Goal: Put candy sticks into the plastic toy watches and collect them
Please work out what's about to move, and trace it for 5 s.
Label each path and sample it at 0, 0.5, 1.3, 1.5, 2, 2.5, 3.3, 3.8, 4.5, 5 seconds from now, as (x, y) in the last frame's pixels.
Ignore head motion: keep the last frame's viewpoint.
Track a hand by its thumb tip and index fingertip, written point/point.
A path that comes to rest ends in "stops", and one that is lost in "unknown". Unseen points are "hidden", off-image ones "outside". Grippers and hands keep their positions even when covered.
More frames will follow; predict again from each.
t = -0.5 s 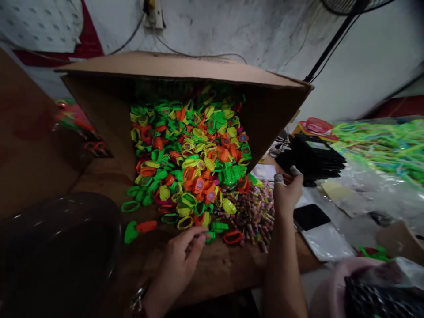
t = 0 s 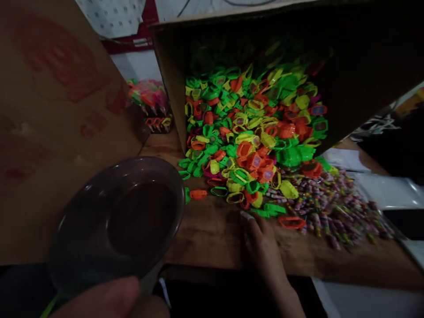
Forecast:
orange toy watch: (198, 194) (198, 194) (224, 196) (235, 201) (236, 203) (231, 208) (241, 215) (241, 217) (217, 227) (230, 219)
wrapped candy stick: hidden hidden hidden hidden hidden hidden (265, 218) (261, 222) (247, 229) (239, 232)
right hand: (251, 234)/(241, 217) (300, 236)/(291, 216) (291, 205)/(281, 203) (288, 203)/(280, 199) (284, 201)/(277, 199) unknown

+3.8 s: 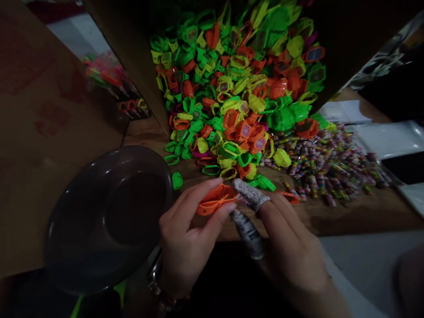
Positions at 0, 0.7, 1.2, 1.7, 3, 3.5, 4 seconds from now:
orange toy watch: (217, 200) (193, 214) (215, 201) (158, 203) stops
wrapped candy stick: (240, 201) (224, 209) (215, 214) (137, 201) stops
left hand: (228, 204)/(221, 181) (213, 213)/(204, 195) (223, 205)/(215, 190) (189, 196)/(184, 174) unknown
right hand: (249, 216)/(235, 195) (221, 222)/(219, 218) (229, 212)/(229, 223) (309, 200)/(301, 190) unknown

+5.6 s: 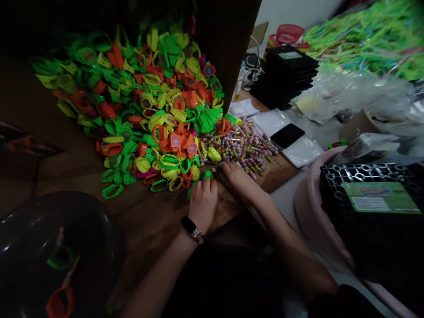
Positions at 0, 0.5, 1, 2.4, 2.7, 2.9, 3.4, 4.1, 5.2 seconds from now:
orange toy watch: (209, 191) (184, 197) (177, 209) (53, 252) stops
green toy watch: (191, 191) (191, 191) (191, 191) (191, 191) (191, 191) (191, 190) (192, 189) (178, 199) (54, 228)
wrapped candy stick: hidden (207, 197) (188, 202) (46, 240) stops
wrapped candy stick: hidden hidden hidden hidden hidden hidden (207, 185) hidden (42, 238)
left hand: (216, 191)/(217, 182) (187, 201)/(184, 187) (178, 218)/(173, 198) unknown
right hand: (226, 173)/(220, 173) (216, 209)/(206, 196) (202, 216)/(193, 209) (241, 174)/(232, 169) (230, 185)/(222, 173) (210, 191)/(204, 181) (215, 199)/(207, 188) (205, 208)/(198, 205) (227, 182)/(225, 178)

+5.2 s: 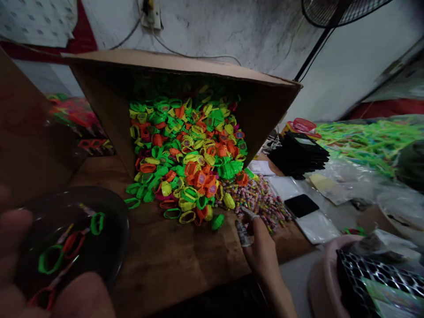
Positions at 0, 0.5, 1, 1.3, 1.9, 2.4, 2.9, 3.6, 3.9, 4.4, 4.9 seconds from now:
green toy watch: (217, 222) (217, 222) (217, 222) (223, 218) (222, 239) (196, 265) (197, 223) (191, 229) (185, 242) (179, 262) (69, 237)
wrapped candy stick: hidden hidden hidden hidden hidden (238, 222) (220, 232) (207, 229) (176, 236) (121, 248) (52, 263)
right hand: (245, 231)/(243, 226) (244, 239)/(243, 238) (246, 219)/(236, 211) (241, 210)/(237, 207) (247, 216)/(240, 211) (251, 227)/(245, 221) (224, 249)/(220, 224) (221, 247)/(207, 235) (218, 263)/(207, 251) (198, 271)/(190, 270) (254, 234)/(246, 227)

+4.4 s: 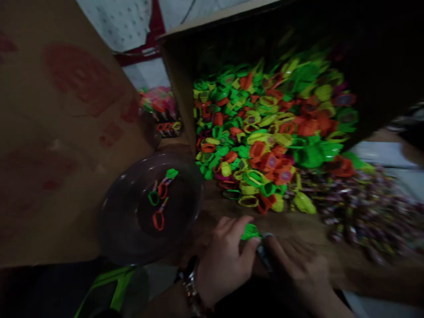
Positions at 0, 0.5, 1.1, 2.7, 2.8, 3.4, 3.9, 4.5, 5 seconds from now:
green toy watch: (250, 232) (166, 188) stops
yellow toy watch: (249, 194) (249, 194) (257, 205) (264, 223) (265, 229) (245, 231) (197, 200) stops
green toy watch: (231, 194) (231, 194) (231, 194) (231, 194) (231, 194) (231, 194) (238, 188) (265, 206) (269, 208)
wrapped candy stick: (196, 205) (155, 203) stops
wrapped candy stick: hidden hidden (335, 209) (285, 224) (269, 218) (226, 202) (194, 189) stops
left hand: (255, 237)/(255, 219) (230, 209)/(229, 183) (262, 210)/(256, 196) (275, 230)/(275, 207) (272, 232)/(272, 210) (252, 234)/(248, 209) (237, 197)/(241, 184) (268, 212)/(270, 196) (272, 216)/(274, 199)
right hand: (270, 248)/(258, 242) (349, 233)/(332, 221) (325, 222)/(318, 210) (296, 240)/(282, 231) (294, 233)/(285, 234) (270, 238)/(265, 242) (335, 213)/(323, 208) (295, 225)/(287, 216) (301, 237)/(286, 223)

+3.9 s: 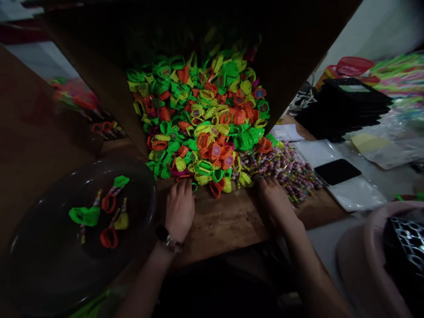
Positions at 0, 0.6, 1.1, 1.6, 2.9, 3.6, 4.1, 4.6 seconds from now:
green toy watch: (192, 186) (212, 198) (215, 199) (207, 211) (128, 187) stops
orange toy watch: hidden hidden hidden hidden (198, 192) (213, 202) (201, 224) hidden
wrapped candy stick: hidden (225, 196) (226, 202) hidden (120, 199) stops
left hand: (191, 196)/(192, 182) (212, 204)/(213, 188) (215, 207)/(216, 191) (208, 213)/(207, 202) (202, 193)/(198, 179) (215, 211)/(216, 193) (208, 232)/(207, 210) unknown
right hand: (266, 188)/(258, 187) (234, 208)/(227, 203) (239, 217)/(227, 209) (223, 213)/(221, 216) (236, 204)/(236, 200) (235, 221)/(223, 217) (215, 228)/(213, 235) (278, 197)/(271, 194)

